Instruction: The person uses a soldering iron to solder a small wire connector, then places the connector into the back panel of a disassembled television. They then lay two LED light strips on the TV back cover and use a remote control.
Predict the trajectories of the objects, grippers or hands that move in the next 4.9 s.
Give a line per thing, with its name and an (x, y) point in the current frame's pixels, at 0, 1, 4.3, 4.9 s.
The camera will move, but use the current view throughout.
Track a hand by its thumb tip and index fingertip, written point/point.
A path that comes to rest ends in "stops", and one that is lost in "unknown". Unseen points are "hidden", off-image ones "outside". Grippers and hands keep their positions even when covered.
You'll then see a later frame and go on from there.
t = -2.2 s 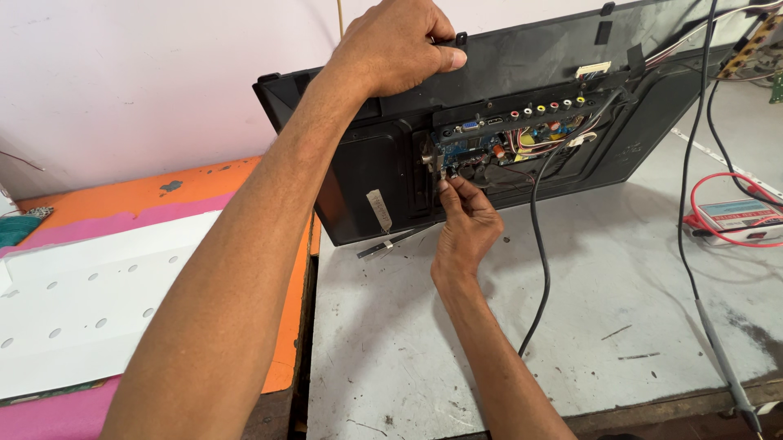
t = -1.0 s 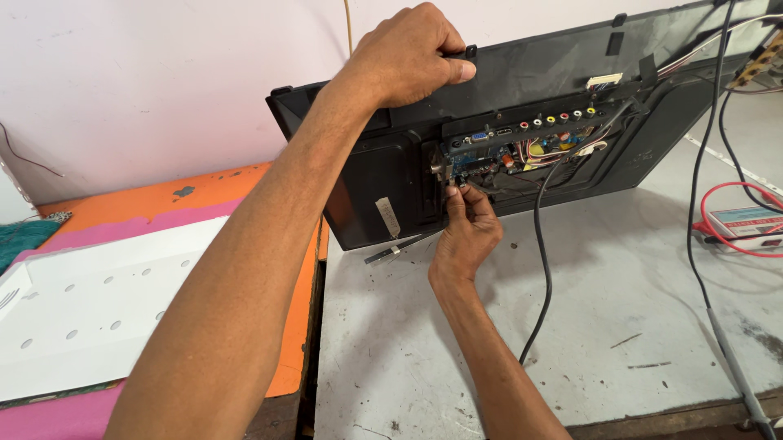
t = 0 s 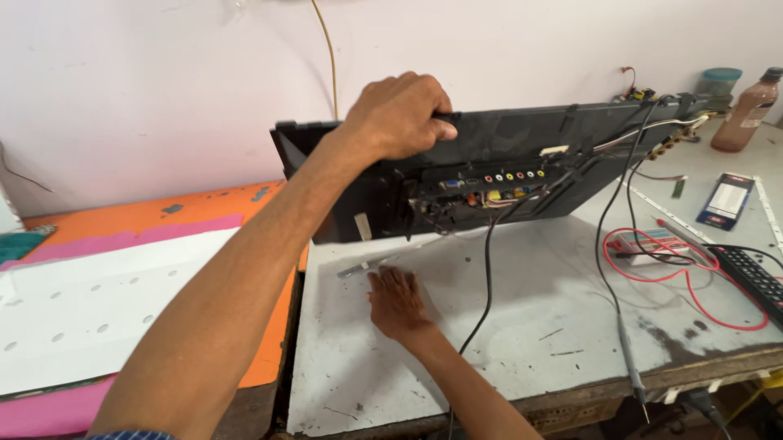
black plastic TV back cover: (483, 171) (481, 281) (469, 321) (469, 321)
white LED light strip: hidden (462, 234) (433, 200) (468, 262)
white LED light strip: hidden (462, 236) (437, 204) (460, 265)
left hand: (450, 138)/(433, 135) (457, 314)/(442, 302) (446, 384)/(446, 359) (402, 308)/(412, 267)
right hand: (369, 294)/(372, 273) (732, 433)/(655, 369) (460, 209)/(457, 203) (479, 287)/(466, 265)

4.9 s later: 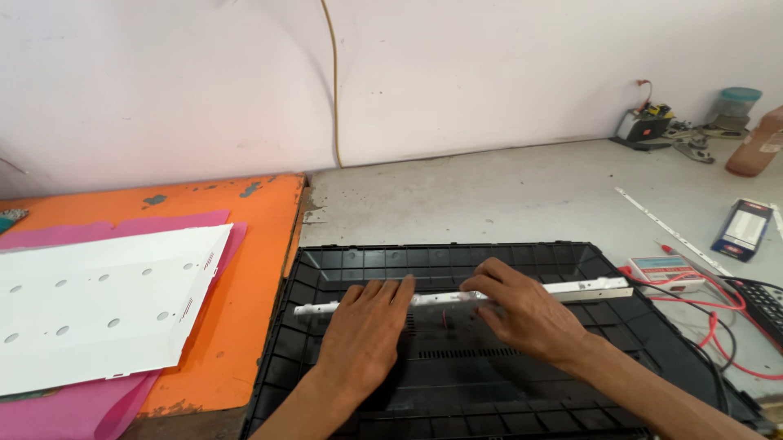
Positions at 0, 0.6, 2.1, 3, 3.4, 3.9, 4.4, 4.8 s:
black plastic TV back cover: (471, 348) (471, 348) (446, 346) (456, 317) (462, 320) stops
white LED light strip: (471, 295) (471, 317) (526, 314) stops
white LED light strip: (462, 301) (471, 370) (550, 385) stops
black remote control: (761, 306) (761, 306) (761, 306) (761, 306) (761, 306) (761, 306) (782, 330) outside
left hand: (391, 333)/(405, 287) (381, 380)/(403, 362) outside/(443, 401) (441, 390)/(448, 361) outside outside outside outside
right hand: (478, 313)/(465, 288) (521, 341)/(489, 299) (777, 368)/(772, 354) outside outside outside outside outside

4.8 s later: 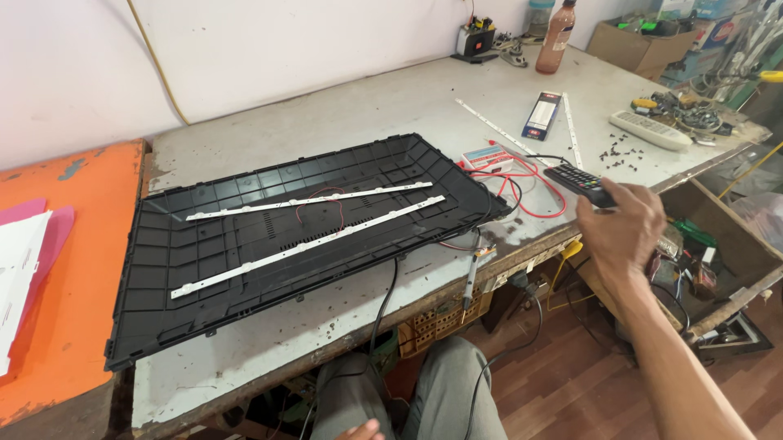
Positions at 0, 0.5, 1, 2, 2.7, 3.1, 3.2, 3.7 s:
black remote control: (587, 187) (546, 359) (518, 393) (524, 403) stops
left hand: (403, 434)/(402, 416) (478, 330)/(492, 307) (481, 325)/(514, 332) (497, 335)/(534, 354) (493, 333)/(535, 356) (494, 333)/(533, 352) (494, 334)/(529, 347) (498, 334)/(536, 355)
right hand: (585, 199)/(604, 184) (568, 412)/(598, 397) outside/(541, 428) (525, 419)/(520, 403) (533, 417)/(525, 399) (539, 416)/(528, 396) (540, 416)/(529, 396) (545, 418)/(533, 394)

